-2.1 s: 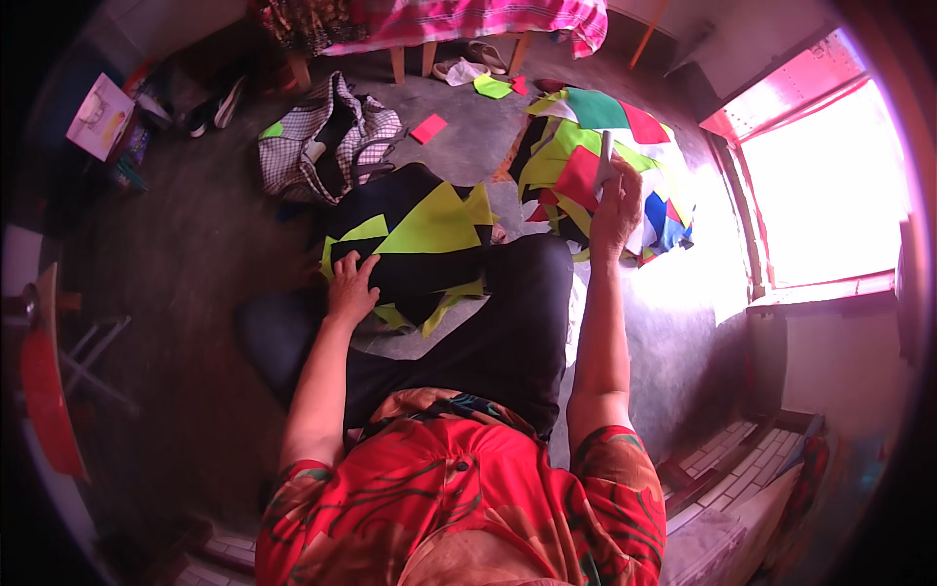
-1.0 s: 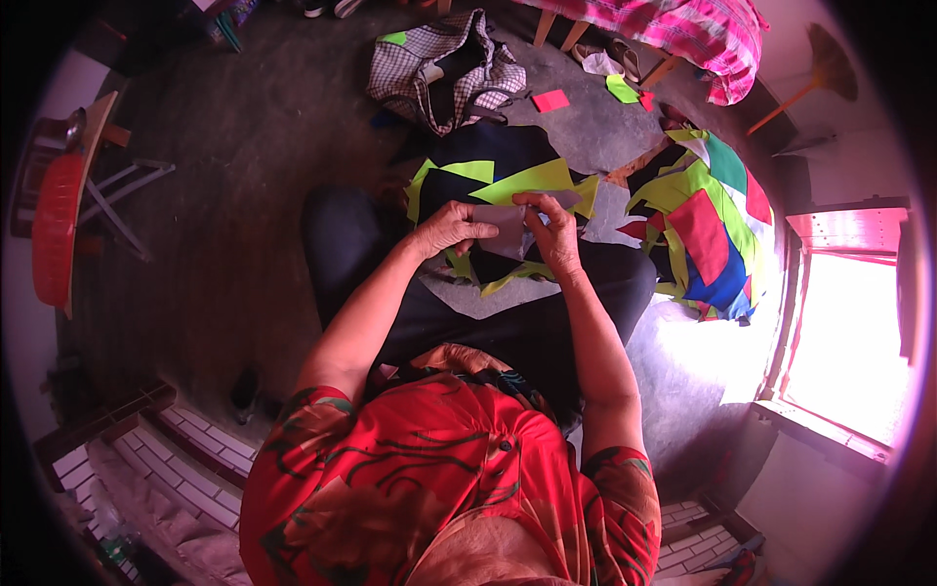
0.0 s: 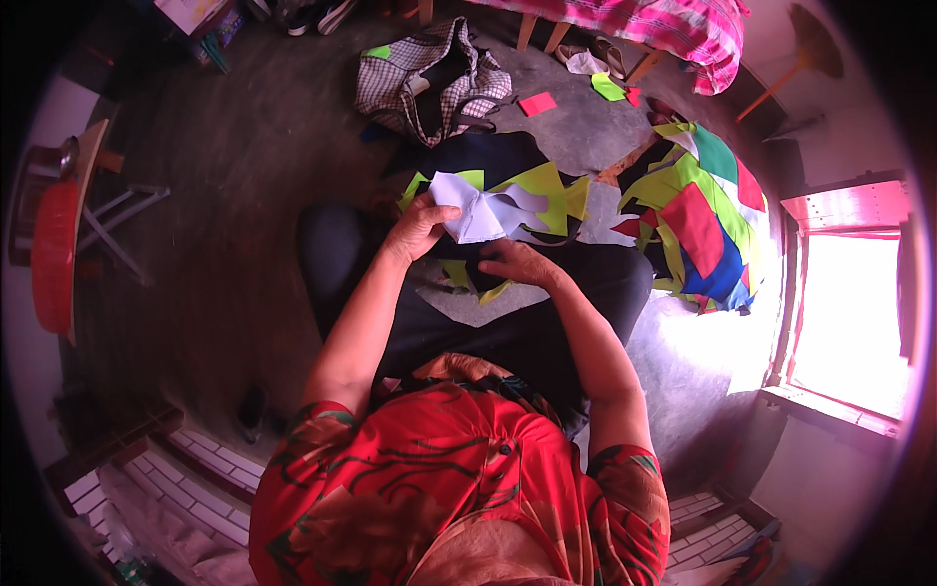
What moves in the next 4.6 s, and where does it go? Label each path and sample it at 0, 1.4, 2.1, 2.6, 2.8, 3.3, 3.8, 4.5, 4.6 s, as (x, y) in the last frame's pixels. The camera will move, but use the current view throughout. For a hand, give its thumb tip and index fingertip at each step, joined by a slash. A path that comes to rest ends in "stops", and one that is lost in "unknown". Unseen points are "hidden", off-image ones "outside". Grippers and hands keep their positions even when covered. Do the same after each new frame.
light grey fabric scrap: (480, 212) (470, 176) (471, 179) (463, 181) (462, 178) (476, 177) stops
left hand: (456, 210)/(463, 189) (431, 192)/(431, 157) (425, 181)/(427, 178) (416, 191)/(410, 196) (408, 194)/(396, 188) (439, 218)/(443, 200) stops
right hand: (481, 269)/(481, 246) (491, 270)/(488, 251) (494, 268)/(489, 249) (492, 269)/(488, 251) (489, 270)/(485, 251) (489, 270)/(484, 251) (495, 253)/(492, 234) (743, 195)/(752, 184) (735, 193)/(747, 180)

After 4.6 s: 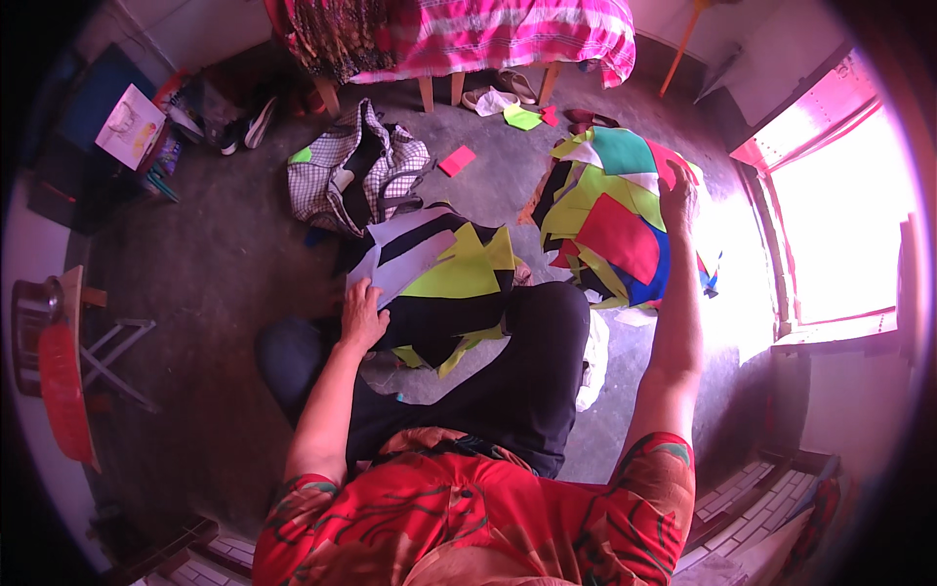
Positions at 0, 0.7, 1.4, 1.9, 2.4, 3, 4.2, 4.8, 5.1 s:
dark green fabric scrap: (622, 151) (622, 151) (632, 154) (631, 162) (651, 171) (423, 307) (385, 346) (421, 294) (417, 291)
red fabric scrap: (668, 163) (683, 166) hidden hidden hidden (437, 267) hidden (400, 332) (402, 332)
left hand: (384, 313)/(378, 291) (397, 309)/(392, 287) (398, 306)/(388, 283) (399, 306)/(388, 282) (395, 307)/(390, 285) (390, 307)/(385, 286) (402, 301)/(411, 299) (403, 297)/(412, 308) (409, 307)/(413, 308)
right hand: (662, 178)/(670, 159) (665, 169)/(669, 158) (670, 164)/(670, 161) (666, 159)/(665, 156) (681, 153)/(680, 152) (495, 259)/(501, 259) (444, 316)/(415, 312) (474, 268)/(468, 268) (469, 263)/(465, 263)

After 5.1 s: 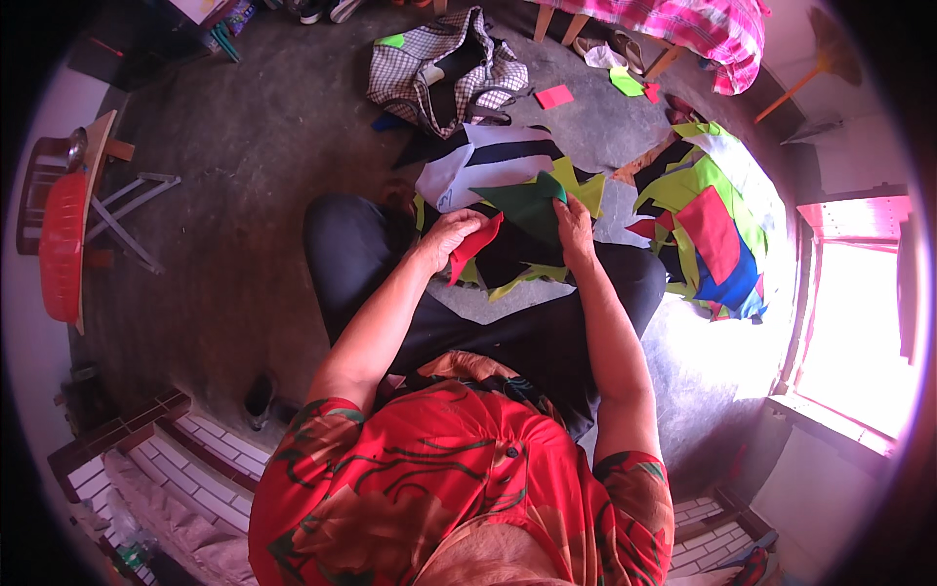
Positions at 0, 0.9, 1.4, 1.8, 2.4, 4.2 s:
dark green fabric scrap: (527, 204) (539, 201) (551, 203) stops
red fabric scrap: (474, 243) (476, 248) (482, 238) (510, 229) (513, 210) (533, 152)
left hand: (484, 219)/(487, 222) (482, 235)/(495, 216) (483, 224)/(487, 198) (496, 227)/(501, 206) (483, 215)/(490, 204) (486, 229)/(474, 194)
right hand: (557, 197)/(550, 196) (570, 216)/(594, 190) (507, 234)/(510, 208) (532, 206)/(523, 209) (559, 190)/(542, 195) (565, 153)/(572, 141)

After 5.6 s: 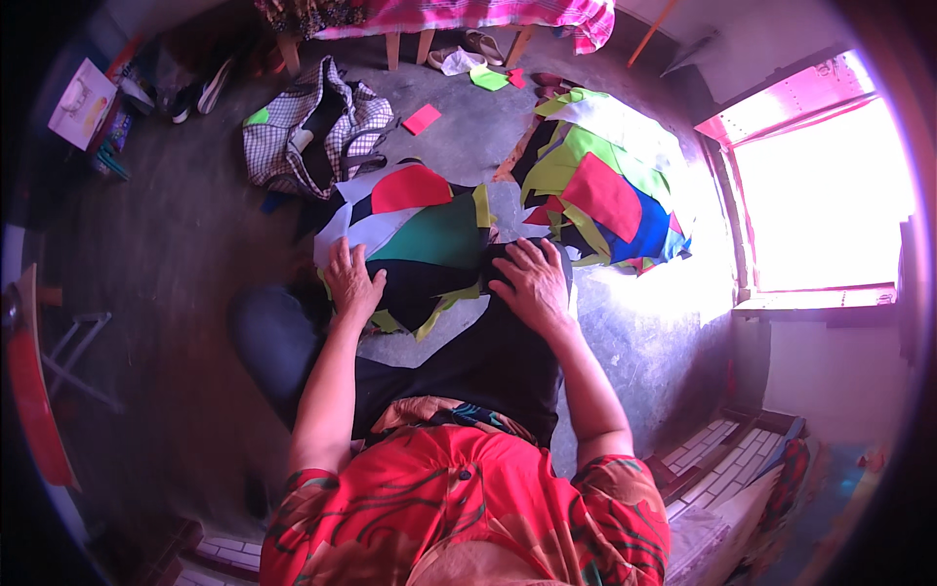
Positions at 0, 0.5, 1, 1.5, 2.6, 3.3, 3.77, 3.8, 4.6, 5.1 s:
white fabric scrap: (621, 127) (621, 127) (620, 126) (590, 103) (404, 301) (399, 303) (400, 302) (400, 302) (384, 267) (390, 284)
left hand: (381, 273)/(361, 246) (376, 275)/(355, 247) (390, 271)/(368, 244) (395, 270)/(370, 241) (400, 283)/(422, 289) (392, 275)/(410, 278) (376, 262)/(389, 261) (373, 259)/(386, 258) (334, 261)/(351, 247) (354, 273)/(374, 253)
right hand: (497, 285)/(501, 258) (575, 166)/(585, 141) (598, 129)/(598, 121) (609, 137)/(610, 122) (411, 285)/(416, 282) (409, 291)/(407, 285) (408, 290)/(407, 282) (409, 291)/(407, 282) (422, 259)/(423, 256) (421, 262)/(402, 260)

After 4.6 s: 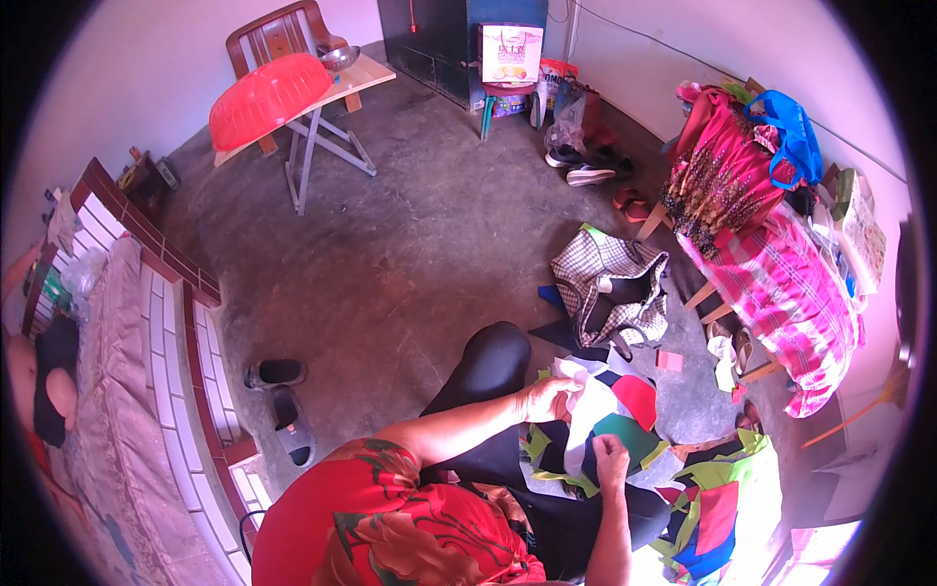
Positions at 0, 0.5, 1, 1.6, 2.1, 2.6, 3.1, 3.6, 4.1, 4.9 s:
left hand: (576, 384)/(591, 389) (580, 404)/(597, 408) (581, 404)/(597, 408) (582, 402)/(592, 401) (577, 395)/(589, 396) (585, 401)/(591, 403) (582, 407)/(587, 415) (582, 406)/(587, 412) (582, 406)/(584, 415) (586, 415)/(595, 408)
right hand: (597, 441)/(598, 440) (606, 442)/(590, 428) (592, 459)/(580, 432) (612, 437)/(611, 427) stops

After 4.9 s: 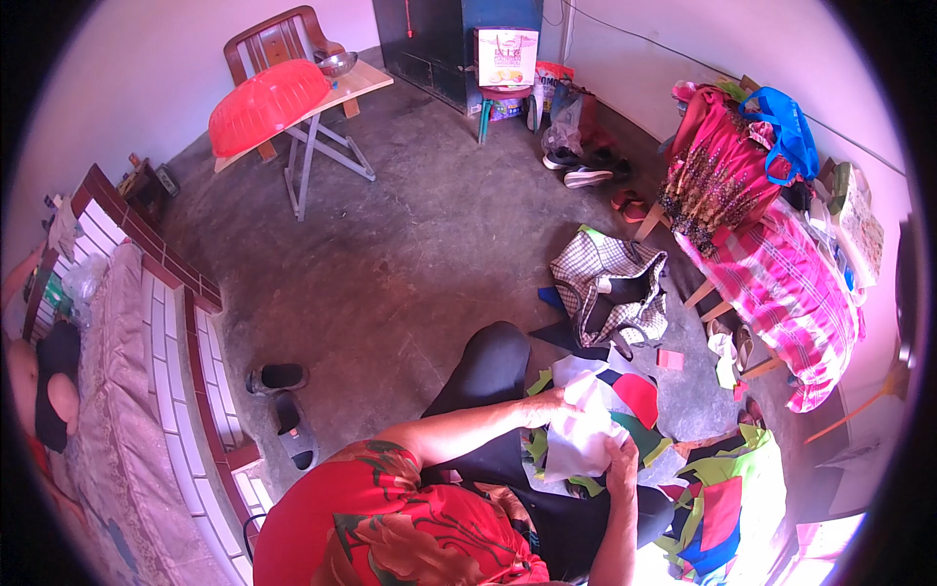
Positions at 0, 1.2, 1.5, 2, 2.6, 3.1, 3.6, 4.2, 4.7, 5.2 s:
white fabric scrap: (581, 429) (581, 428) (582, 428) (582, 428) (573, 403) (579, 408) (585, 413) (596, 400) (605, 394) (587, 390)
left hand: (587, 413)/(596, 406) (581, 412)/(584, 417) (581, 412)/(585, 416) (581, 410)/(584, 417) (584, 391)/(592, 391) (582, 400)/(590, 404) (588, 406)/(598, 414) (586, 381)/(606, 391) (589, 376)/(611, 385) (577, 367)/(587, 368)
right hand: (608, 439)/(609, 425) (610, 438)/(614, 422) (611, 438)/(612, 424) (615, 438)/(617, 431) (619, 435)/(619, 432) (588, 442)/(611, 423) (563, 455)/(616, 409) (564, 446)/(616, 410) (626, 437)/(639, 419) (611, 437)/(620, 427)

